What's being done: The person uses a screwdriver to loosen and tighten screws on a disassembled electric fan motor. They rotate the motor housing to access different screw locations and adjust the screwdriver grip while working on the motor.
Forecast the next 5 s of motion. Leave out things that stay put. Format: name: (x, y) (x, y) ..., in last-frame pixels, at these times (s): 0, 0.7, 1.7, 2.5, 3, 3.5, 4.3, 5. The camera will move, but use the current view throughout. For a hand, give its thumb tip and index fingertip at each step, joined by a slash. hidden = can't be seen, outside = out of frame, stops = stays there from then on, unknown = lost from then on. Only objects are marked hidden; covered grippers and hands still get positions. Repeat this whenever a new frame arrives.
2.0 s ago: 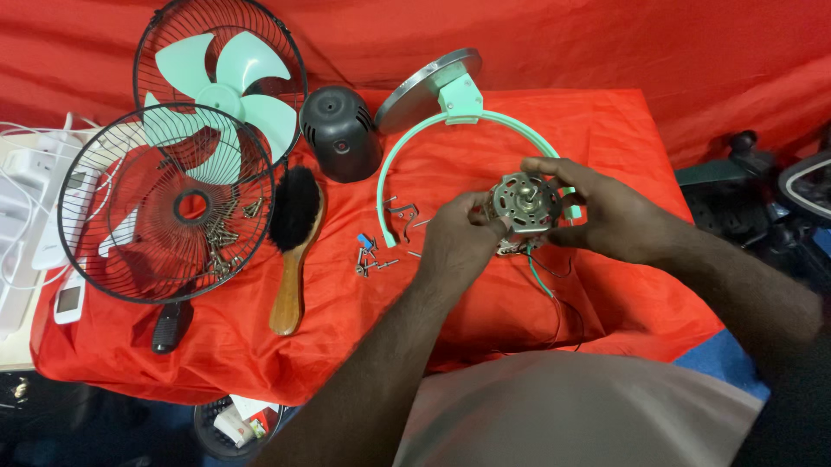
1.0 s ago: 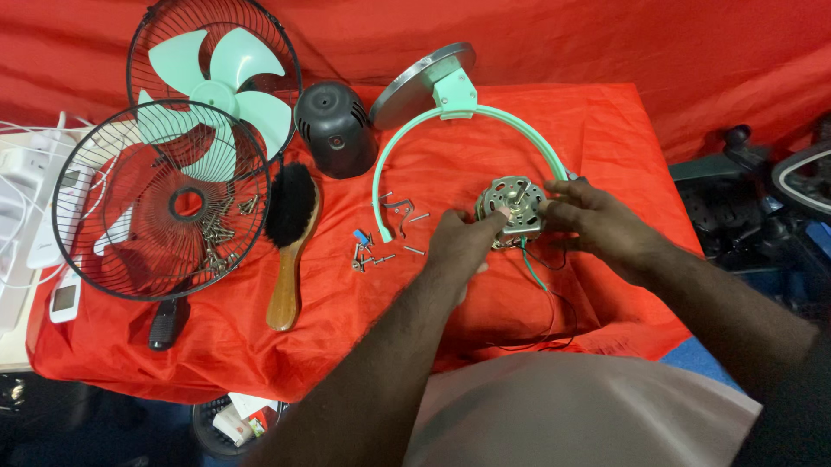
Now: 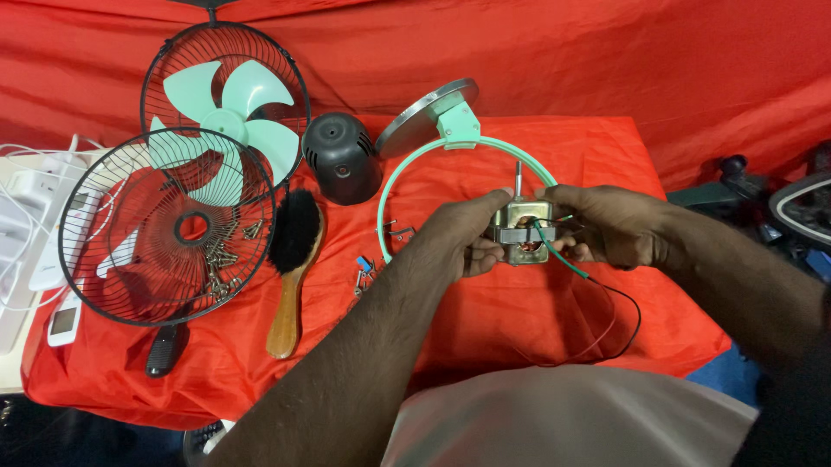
black-handled screwdriver: (573, 207) (573, 207) (573, 207) (587, 208) (544, 193) (559, 212) (561, 230) (548, 231)
left hand: (508, 189)/(504, 231) (506, 227)/(492, 247) (501, 243)/(470, 244) (434, 277)/(426, 286) (423, 249)/(420, 241) (421, 247)/(420, 237) (430, 265)/(431, 247) (508, 250)/(509, 252)
right hand: (543, 193)/(541, 221) (537, 222)/(528, 236) (540, 233)/(530, 237) (598, 229)/(598, 225) (554, 203)/(551, 226) (545, 233)/(555, 256) (542, 252)/(553, 276) (521, 242)/(536, 269)

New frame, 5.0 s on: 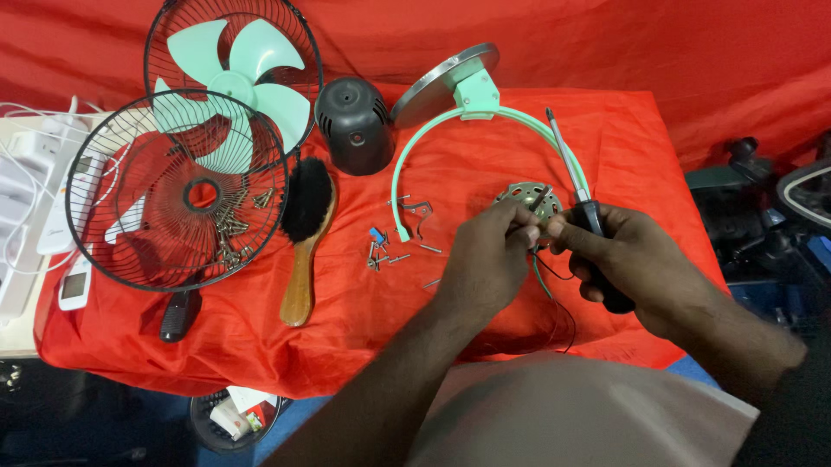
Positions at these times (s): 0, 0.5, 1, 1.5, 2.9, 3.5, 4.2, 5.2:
black-handled screwdriver: (587, 210) (602, 205) (610, 203) (614, 190) (521, 136) (485, 156) (494, 146) (558, 194)
long silver screw: (540, 231) (546, 235) (559, 229) (565, 215) (510, 177) hidden hidden hidden
left hand: (531, 230)/(531, 232) (430, 227)/(425, 208) (411, 225)/(408, 219) (420, 221)/(415, 209) (476, 205)/(478, 208) (480, 201)/(481, 206) (484, 201)/(484, 207) (498, 201)/(493, 205)
right hand: (547, 222)/(561, 251) (569, 239)/(566, 244) (579, 229)/(574, 240) (582, 219)/(575, 223) (524, 171)/(523, 169) (501, 188)/(501, 177) (497, 172)/(501, 178) (536, 221)/(529, 205)

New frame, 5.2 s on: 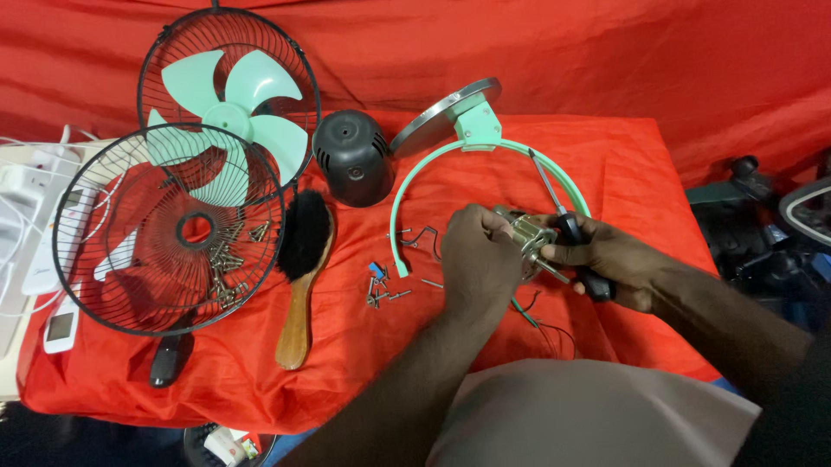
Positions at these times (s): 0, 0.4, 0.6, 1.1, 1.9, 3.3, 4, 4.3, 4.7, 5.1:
black-handled screwdriver: (567, 223) (566, 219) (574, 214) (582, 209) (628, 254) (630, 249) (626, 247) (631, 235) (628, 243) (626, 247)
left hand: (505, 230)/(500, 233) (506, 227)/(508, 234) (515, 222)/(517, 226) (516, 213)/(516, 217) (508, 202)/(503, 209) (515, 210)/(504, 212) (511, 210)/(509, 214) (511, 210)/(516, 208) (509, 210)/(516, 206) (518, 217)/(518, 207)
right hand: (544, 250)/(536, 231) (544, 249)/(537, 227) (552, 245)/(547, 219) (570, 238)/(564, 213) (637, 274)/(643, 267) (648, 267)/(664, 253) (643, 280)/(653, 256) (660, 254)/(652, 244) (651, 265)/(648, 251) (648, 274)/(650, 252)

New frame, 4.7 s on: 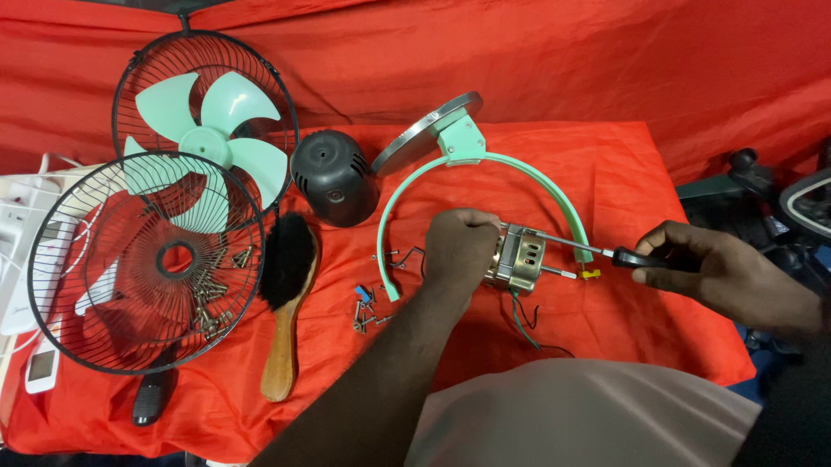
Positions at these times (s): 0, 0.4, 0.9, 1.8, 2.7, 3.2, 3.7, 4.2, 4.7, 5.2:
black-handled screwdriver: (615, 254) (614, 256) (619, 251) (625, 272) (615, 291) (628, 289) stops
left hand: (492, 229)/(499, 223) (501, 235)/(501, 224) (538, 275)/(495, 222) (527, 279)/(512, 228) (518, 278)/(514, 229) (519, 281)/(517, 236) (521, 279)/(517, 234) (520, 280)/(513, 214) (525, 289)/(526, 222) (522, 281)/(518, 209)
right hand: (640, 276)/(636, 261) (637, 284)/(638, 261) (641, 278)/(642, 251) (651, 310)/(660, 294) (631, 334)/(638, 310) (650, 322)/(656, 296) (658, 316)/(662, 317) (643, 328)/(652, 303) (655, 324)/(663, 295) (640, 326)/(651, 296)

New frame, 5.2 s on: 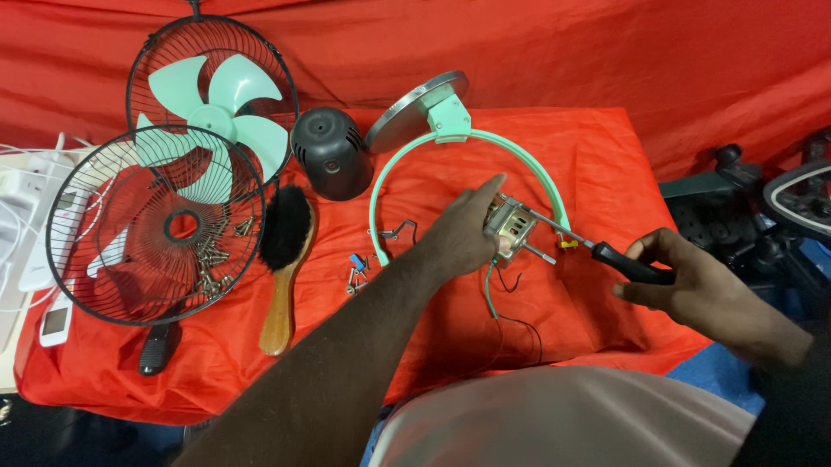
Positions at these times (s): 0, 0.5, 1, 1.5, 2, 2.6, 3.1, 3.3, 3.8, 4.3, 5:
left hand: (502, 244)/(499, 177) (503, 242)/(504, 189) (502, 245)/(504, 193) stops
right hand: (611, 286)/(623, 260) (624, 272)/(631, 260) (629, 260)/(634, 272) (631, 264)/(637, 281) (642, 257)/(644, 274) (624, 284)/(640, 269) (623, 283)/(632, 268) (633, 263)/(644, 276) (639, 265)/(639, 276) (638, 251)/(638, 280) (624, 278)/(638, 262)

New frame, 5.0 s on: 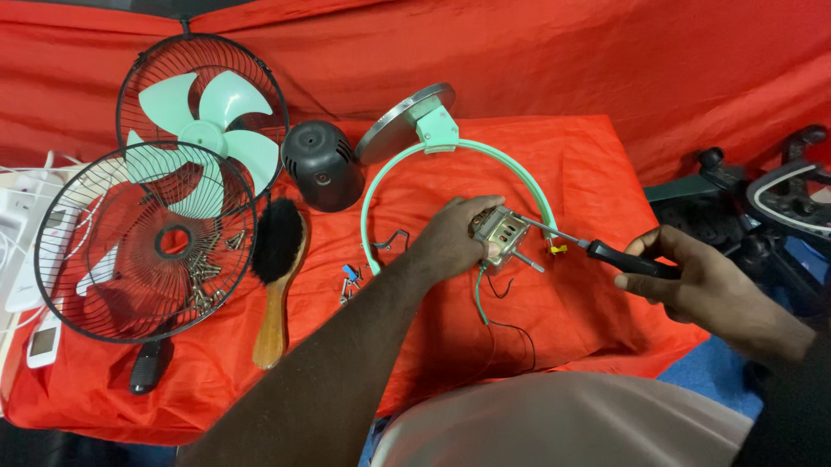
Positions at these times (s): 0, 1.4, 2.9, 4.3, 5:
left hand: (493, 253)/(500, 200) (493, 252)/(502, 201) (501, 257)/(505, 204) (494, 253)/(498, 205) (518, 248)/(498, 202)
right hand: (614, 280)/(628, 264) (632, 276)/(639, 272) (631, 255)/(639, 275) (624, 267)/(629, 272) (624, 276)/(627, 260)

